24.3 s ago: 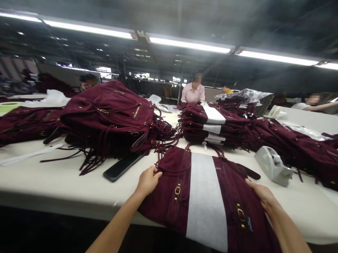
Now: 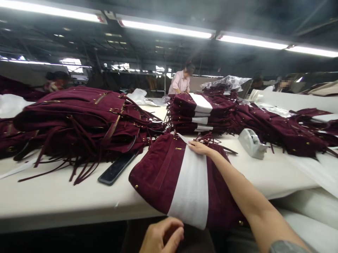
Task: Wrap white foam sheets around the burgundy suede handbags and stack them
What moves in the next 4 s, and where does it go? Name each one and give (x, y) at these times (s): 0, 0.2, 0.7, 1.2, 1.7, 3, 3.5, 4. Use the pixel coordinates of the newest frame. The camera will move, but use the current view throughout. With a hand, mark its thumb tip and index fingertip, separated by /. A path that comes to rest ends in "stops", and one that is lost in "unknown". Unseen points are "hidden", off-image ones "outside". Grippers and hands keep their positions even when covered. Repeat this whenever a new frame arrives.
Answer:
burgundy suede handbag: (186, 180) (188, 178) (188, 178) (195, 169) (192, 171) (197, 162) (199, 164) (200, 165)
white foam strip: (192, 184) (192, 182) (198, 174) stops
left hand: (183, 228)/(184, 231) (171, 204)/(168, 177) (171, 203)/(171, 186) (177, 195)/(176, 180) (155, 194)/(160, 173) (170, 159)/(169, 156) (171, 165)/(175, 162) (181, 170)/(179, 162)
right hand: (189, 146)/(187, 143) (197, 153)/(193, 145) (229, 220)/(241, 203) (231, 182)/(235, 171) (219, 204)/(219, 190) (225, 172)/(223, 163) (211, 192)/(210, 177) (212, 177)/(214, 175)

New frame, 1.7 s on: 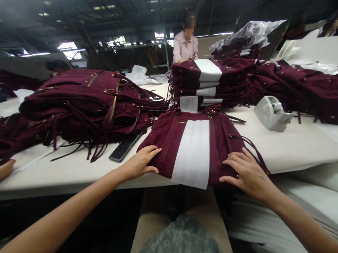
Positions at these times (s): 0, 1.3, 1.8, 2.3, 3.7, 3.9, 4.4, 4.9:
burgundy suede handbag: (193, 148) (199, 138) (201, 140) (203, 141) (202, 141) (202, 138) (196, 136) (188, 138)
white foam strip: (193, 151) (193, 151) (193, 151) (193, 151) (211, 155) (212, 148) (210, 145) (210, 145)
left hand: (158, 169)/(161, 151) (169, 136)/(168, 134) (171, 142)/(175, 140) (181, 147)/(179, 139) (153, 154)/(166, 147) (154, 155)/(168, 149) (162, 158)/(166, 159) (204, 149)/(205, 152)
right hand: (221, 177)/(222, 165) (231, 147)/(230, 138) (214, 166)/(214, 153) (215, 153)/(218, 150) (230, 175)/(225, 178) (234, 165)/(224, 166) (228, 162)/(221, 150) (224, 150)/(219, 146)

